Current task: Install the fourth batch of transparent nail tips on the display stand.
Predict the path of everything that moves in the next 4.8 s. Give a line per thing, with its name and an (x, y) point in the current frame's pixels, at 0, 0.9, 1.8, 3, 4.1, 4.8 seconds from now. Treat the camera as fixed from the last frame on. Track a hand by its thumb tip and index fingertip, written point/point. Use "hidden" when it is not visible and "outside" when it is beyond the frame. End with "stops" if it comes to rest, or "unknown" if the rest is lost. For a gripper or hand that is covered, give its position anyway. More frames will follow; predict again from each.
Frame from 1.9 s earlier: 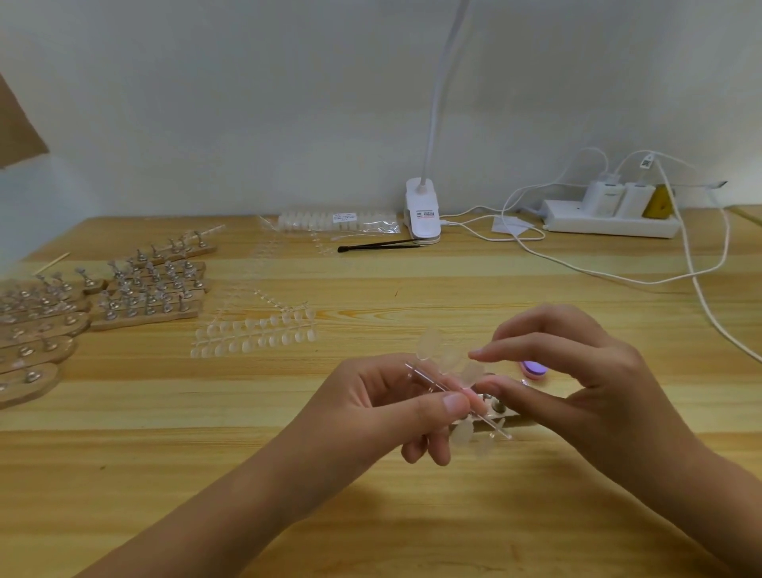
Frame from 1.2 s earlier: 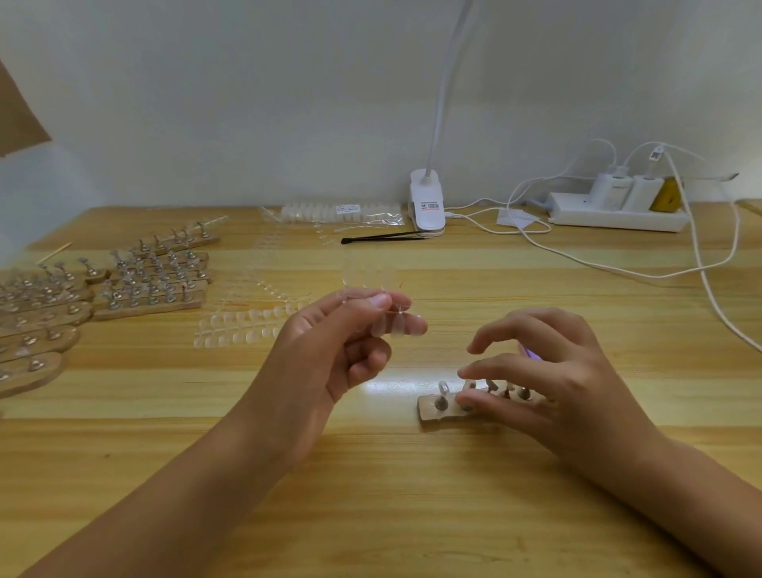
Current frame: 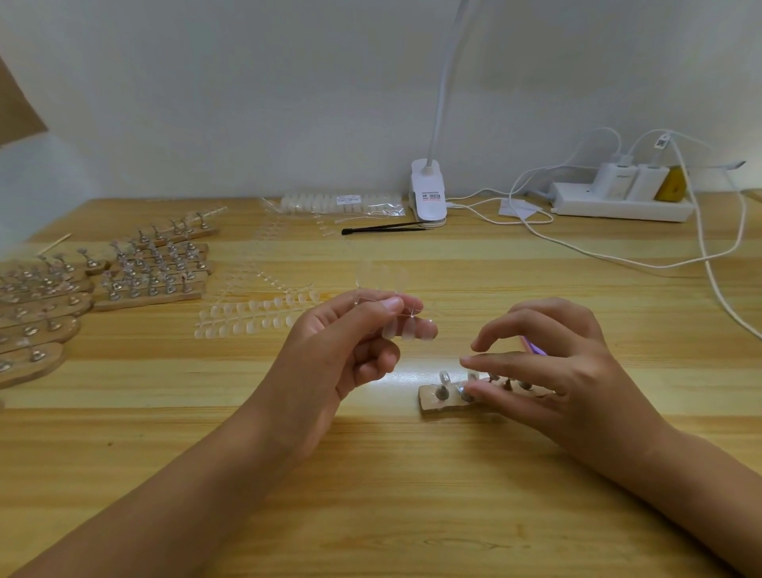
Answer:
clear plastic strip of nail tips: (393, 310) (458, 362) (468, 367) (459, 360) (470, 348) (470, 347)
left hand: (399, 308)/(421, 309) (476, 370)/(486, 392) (458, 338)/(497, 358) (432, 345)/(489, 352) (449, 343)/(494, 374) (447, 335)/(486, 370)
right hand: (469, 376)/(466, 363) (472, 385)/(485, 381) (500, 358)/(476, 336) (536, 307)/(518, 300) (515, 354)/(506, 344) (539, 336)/(516, 312)

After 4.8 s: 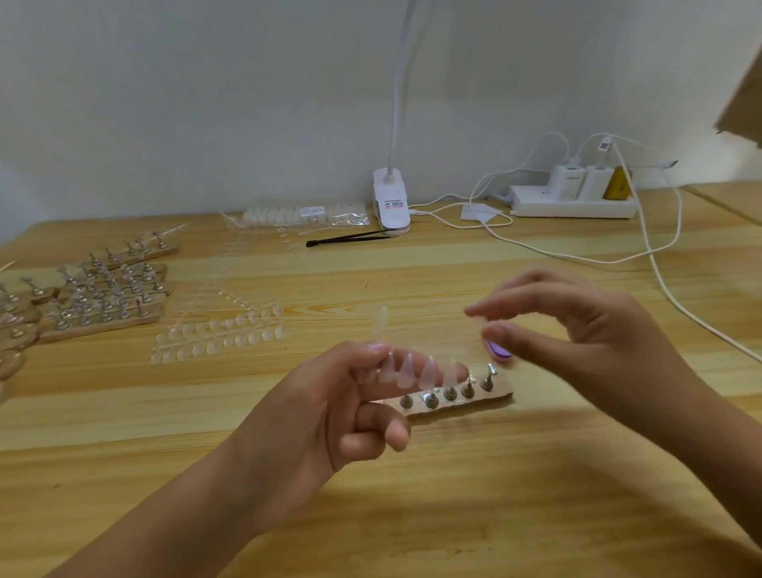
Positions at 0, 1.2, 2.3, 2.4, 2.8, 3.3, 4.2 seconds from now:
clear plastic strip of nail tips: (413, 358) (466, 439) (319, 319) (315, 323) (302, 335) stops
single transparent nail tip: hidden hidden (515, 281) (505, 295) (455, 366) (432, 369) (492, 368)
left hand: (395, 346)/(431, 378) (448, 420)/(478, 463) (329, 297)/(344, 317) (341, 303)/(318, 311) (428, 369)/(444, 377) (440, 392)/(437, 398) (419, 428)/(414, 392)
right hand: (487, 340)/(466, 317) (476, 357)/(453, 357) (547, 294)/(520, 271) (530, 307)/(496, 289) (458, 384)/(455, 359) (444, 393)/(430, 361) (499, 382)/(494, 368)

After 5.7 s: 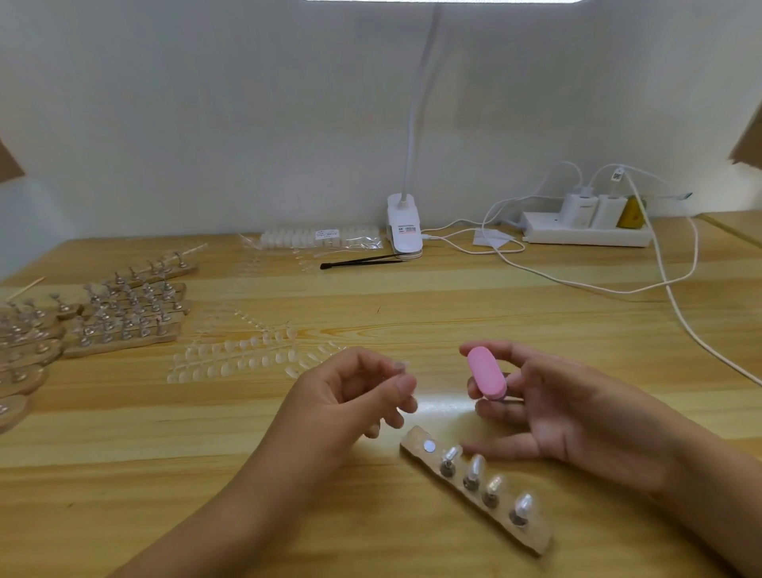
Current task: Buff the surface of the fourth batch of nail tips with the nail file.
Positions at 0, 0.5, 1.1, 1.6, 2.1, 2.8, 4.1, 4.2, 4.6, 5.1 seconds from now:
pink and purple nail buffer: (487, 372) (470, 376) (488, 360) (482, 372) (476, 381) (462, 413) (466, 410) (456, 411) (463, 415) (464, 412)
metal holder with nail tip: (400, 371) (416, 478) outside (426, 396) (427, 389) (440, 412) (444, 423) (447, 429) (448, 412) (454, 433)
left hand: (426, 380)/(412, 380) (418, 389)/(422, 395) outside (432, 410)/(425, 349) (427, 403)/(437, 388) (450, 429)/(451, 406) (475, 451)/(456, 427) (477, 448)/(460, 427) (464, 436)/(451, 418) (480, 452)/(466, 434)
right hand: (504, 386)/(453, 354) (483, 390)/(450, 349) (505, 364)/(474, 333) (498, 382)/(465, 346) (498, 399)/(460, 349) (474, 422)/(445, 375) (470, 424)/(439, 377) (464, 423)/(432, 382) (470, 430)/(439, 387) (469, 423)/(440, 388)

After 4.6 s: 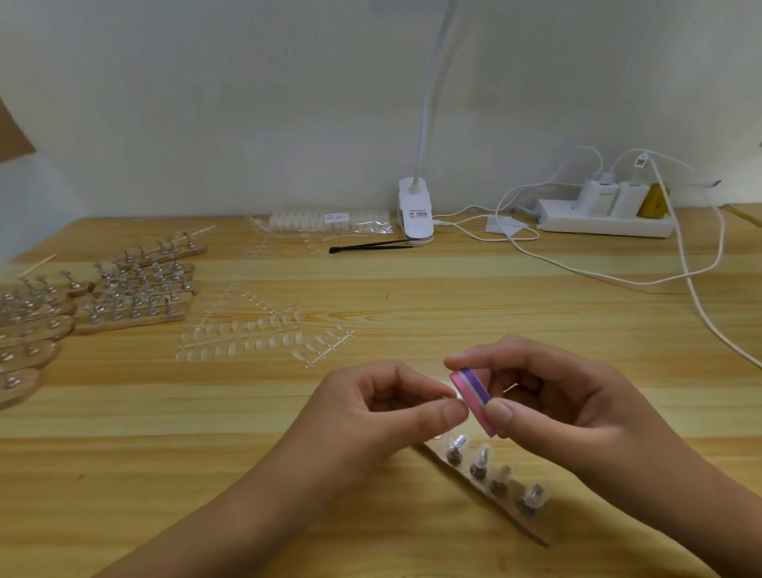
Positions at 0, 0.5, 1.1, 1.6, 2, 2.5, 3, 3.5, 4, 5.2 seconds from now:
pink and purple nail buffer: (475, 400) (476, 397) (481, 403) (472, 396) (483, 406) (474, 427) (472, 414) (475, 392) (503, 378) (509, 360)
metal holder with nail tip: (458, 398) (463, 420) (458, 414) (454, 409) (450, 405) hidden hidden hidden (425, 411) (439, 431)
metal holder with nail tip: (456, 452) (456, 452) (456, 452) (456, 452) (456, 452) (456, 452) (456, 452) (456, 452) (456, 452) (437, 370)
left hand: (475, 423)/(461, 404) (490, 439)/(476, 421) (476, 426)/(470, 410) (488, 440)/(475, 418) (474, 427)/(466, 406) (487, 456)/(471, 429) (499, 451)/(479, 422) (463, 386)/(462, 376) (433, 396)/(437, 407) (453, 400)/(449, 376)
right hand: (482, 416)/(450, 372) (481, 410)/(451, 373) (483, 418)/(450, 375) (478, 405)/(441, 372) (494, 419)/(452, 386) (480, 433)/(443, 411) (481, 421)/(445, 397) (476, 408)/(468, 368) (512, 376)/(481, 354) (515, 365)/(485, 338)

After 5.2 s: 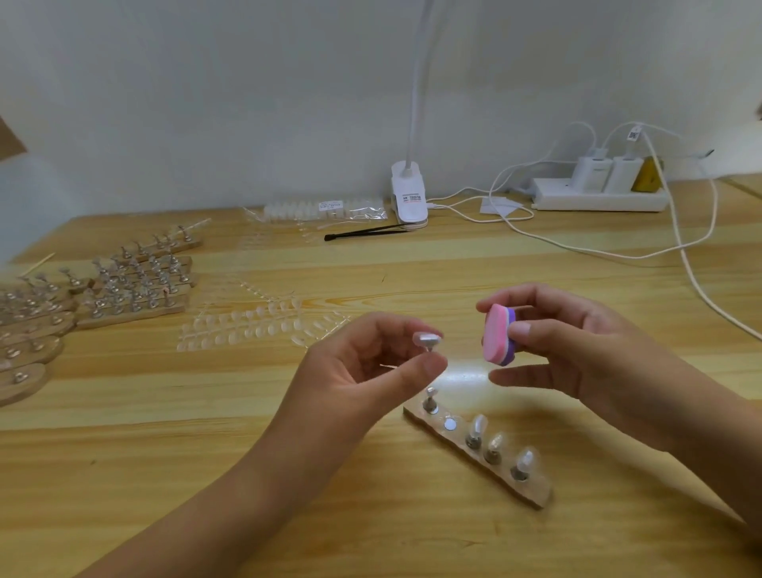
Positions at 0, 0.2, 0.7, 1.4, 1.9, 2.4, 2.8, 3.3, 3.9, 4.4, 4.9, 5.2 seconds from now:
pink and purple nail buffer: (499, 334) (495, 335) (474, 362) (560, 367) (556, 389) (555, 380) (562, 361) (542, 386) (476, 363) (472, 385) (474, 392) (472, 385)
metal holder with nail tip: (427, 344) (440, 350) (444, 358) (461, 373) (470, 380) (466, 379) (461, 372) (455, 382) (454, 371) (441, 373) (435, 367) (439, 375)
left hand: (443, 372)/(440, 350) (452, 374)/(456, 354) (442, 358)/(456, 338) (458, 374)/(468, 368) (463, 392)/(474, 379) (461, 399)/(472, 383) (455, 393)/(469, 374) (460, 398)/(470, 385) (457, 388)/(464, 360) (459, 399)/(455, 368) (456, 393)/(447, 362) (460, 399)/(453, 369)
right hand: (505, 339)/(476, 314) (519, 341)/(472, 310) (491, 366)/(455, 324) (498, 378)/(504, 374) (475, 387)/(461, 365) (479, 394)/(467, 379) (497, 379)/(482, 357) (465, 393)/(455, 384) (506, 369)/(487, 339) (477, 376)/(467, 350) (476, 379)/(463, 357) (477, 378)/(461, 354)

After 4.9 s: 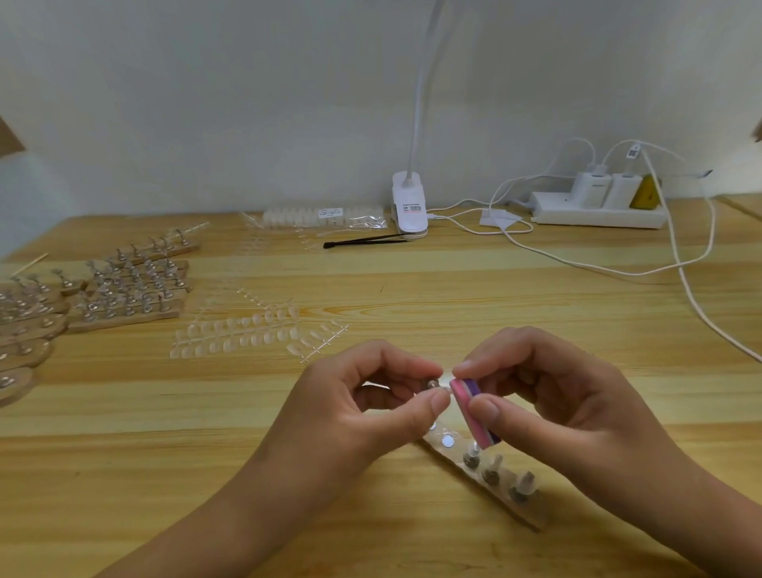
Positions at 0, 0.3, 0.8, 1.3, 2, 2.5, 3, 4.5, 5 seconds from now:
pink and purple nail buffer: (475, 412) (473, 405) (476, 397) (474, 410) (470, 400) (492, 419) (484, 407) (519, 385) (529, 380)
metal holder with nail tip: (436, 385) (441, 393) (457, 420) (438, 388) (448, 387) (449, 402) (445, 410) (453, 418) (452, 433)
left hand: (457, 413)/(447, 379) (461, 419)/(453, 386) (487, 454)/(474, 417) (458, 413)/(452, 382) (460, 409)/(451, 381) (466, 427)/(461, 392) (466, 435)/(459, 403) (428, 387)/(412, 426) (438, 468)/(432, 466)
right hand: (477, 399)/(464, 375) (479, 398)/(462, 372) (485, 393)/(472, 362) (482, 396)/(472, 370) (490, 397)/(495, 373) (488, 395)/(465, 377) (483, 389)/(461, 371) (459, 434)/(449, 420) (478, 413)/(471, 417)

